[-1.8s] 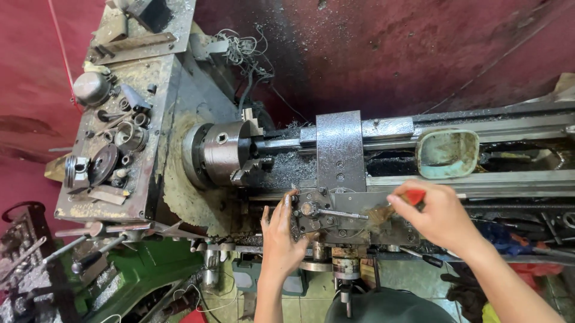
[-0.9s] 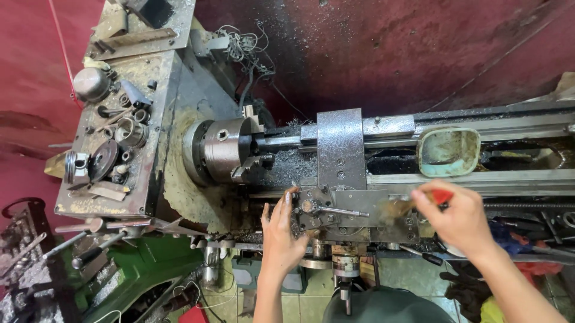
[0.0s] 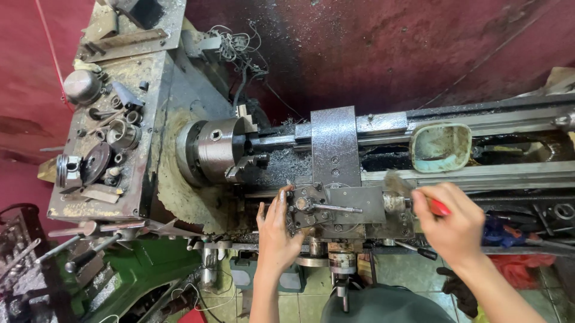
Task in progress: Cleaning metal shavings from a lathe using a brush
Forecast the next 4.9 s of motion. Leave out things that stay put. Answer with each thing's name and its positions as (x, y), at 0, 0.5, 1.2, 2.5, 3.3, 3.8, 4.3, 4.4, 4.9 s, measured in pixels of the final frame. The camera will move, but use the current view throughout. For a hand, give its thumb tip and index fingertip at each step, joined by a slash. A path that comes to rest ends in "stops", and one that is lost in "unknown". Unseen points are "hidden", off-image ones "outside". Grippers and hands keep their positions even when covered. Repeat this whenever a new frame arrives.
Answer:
red-handled brush: (417, 197) (421, 240) (430, 239) (374, 245) (371, 227) (380, 201) (411, 197) (423, 194) (397, 233)
right hand: (416, 194)/(417, 194) (414, 238)/(420, 240) (430, 236)/(431, 236) (370, 250)/(370, 246) (367, 229)/(364, 222) (379, 201)/(378, 199) (411, 196)/(412, 195) (424, 192)/(425, 191) (395, 234)/(394, 229)

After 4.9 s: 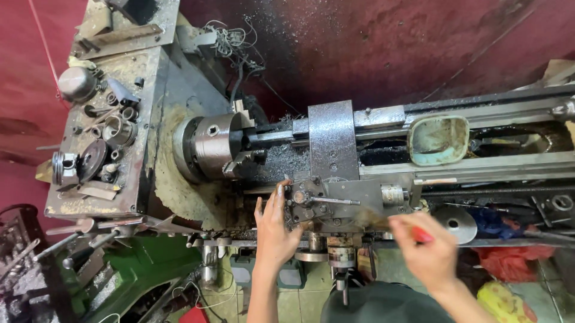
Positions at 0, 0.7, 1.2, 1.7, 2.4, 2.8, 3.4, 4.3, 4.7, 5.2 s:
red-handled brush: (395, 226) (382, 234) (396, 211) (403, 190) (402, 207) (400, 236) (406, 236) (411, 237) (435, 249) (414, 242)
right hand: (393, 227)/(392, 222) (379, 234)/(378, 230) (392, 218)/(393, 211) (401, 195)/(401, 190) (399, 212)/(398, 205) (397, 244)/(395, 236) (408, 240)/(395, 225) (406, 239)/(405, 226) (432, 258)/(431, 246) (412, 252)/(409, 241)

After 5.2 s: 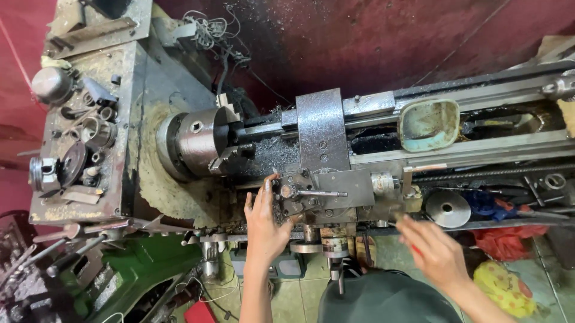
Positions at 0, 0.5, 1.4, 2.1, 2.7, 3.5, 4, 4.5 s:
red-handled brush: (404, 228) (379, 246) (383, 239) (338, 248) (333, 251) (329, 246) stops
right hand: (403, 238)/(399, 227) (376, 253)/(376, 239) (381, 247)/(378, 236) (337, 257)/(334, 253) (331, 257)/(331, 251) (326, 254)/(327, 248) (325, 250)/(328, 247) (327, 249)/(328, 245)

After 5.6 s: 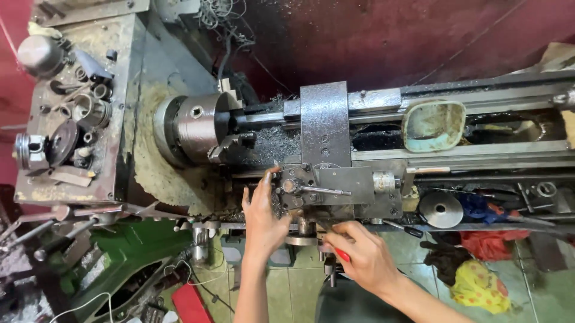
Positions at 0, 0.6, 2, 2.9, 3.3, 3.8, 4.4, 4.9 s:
right hand: (325, 245)/(328, 237) (323, 250)/(326, 242) (326, 247)/(328, 241) (327, 244)/(328, 238) (327, 245)/(328, 238) (326, 245)/(329, 240) (327, 255)/(330, 251) (327, 254)/(328, 247)

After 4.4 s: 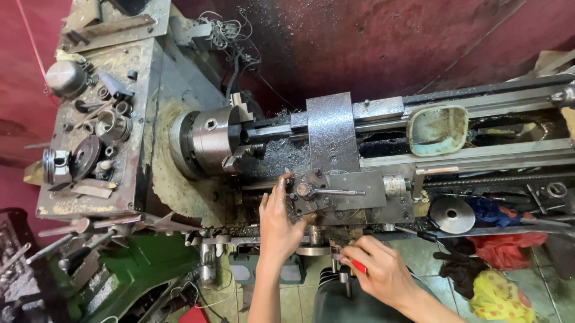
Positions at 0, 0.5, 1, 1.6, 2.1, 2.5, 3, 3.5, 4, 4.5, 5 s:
red-handled brush: (344, 250) (345, 250) (347, 246) (342, 244) (343, 248) (344, 246) (350, 246) (349, 244) (342, 245) (344, 246) (351, 241)
right hand: (343, 257)/(346, 253) (342, 256)/(343, 249) (343, 250)/(343, 244) (340, 254)/(345, 250) (342, 258)/(343, 253) (341, 254)/(344, 250) (345, 248)/(345, 243) (345, 248)/(345, 243) (342, 256)/(344, 251) (345, 256)/(343, 251) (350, 245)/(349, 240)

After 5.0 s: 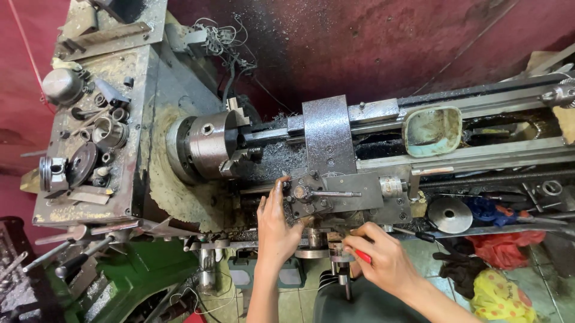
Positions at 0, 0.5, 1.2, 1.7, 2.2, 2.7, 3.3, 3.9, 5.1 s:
red-handled brush: (349, 242) (346, 247) (346, 245) (344, 247) (342, 250) (343, 252) (340, 249) (334, 251) (390, 209)
right hand: (348, 246)/(347, 241) (344, 254)/(344, 249) (344, 249)/(344, 243) (344, 253)/(343, 247) (340, 260)/(344, 256) (346, 258)/(342, 252) (338, 255)/(337, 250) (333, 257)/(334, 253) (384, 208)/(384, 203)

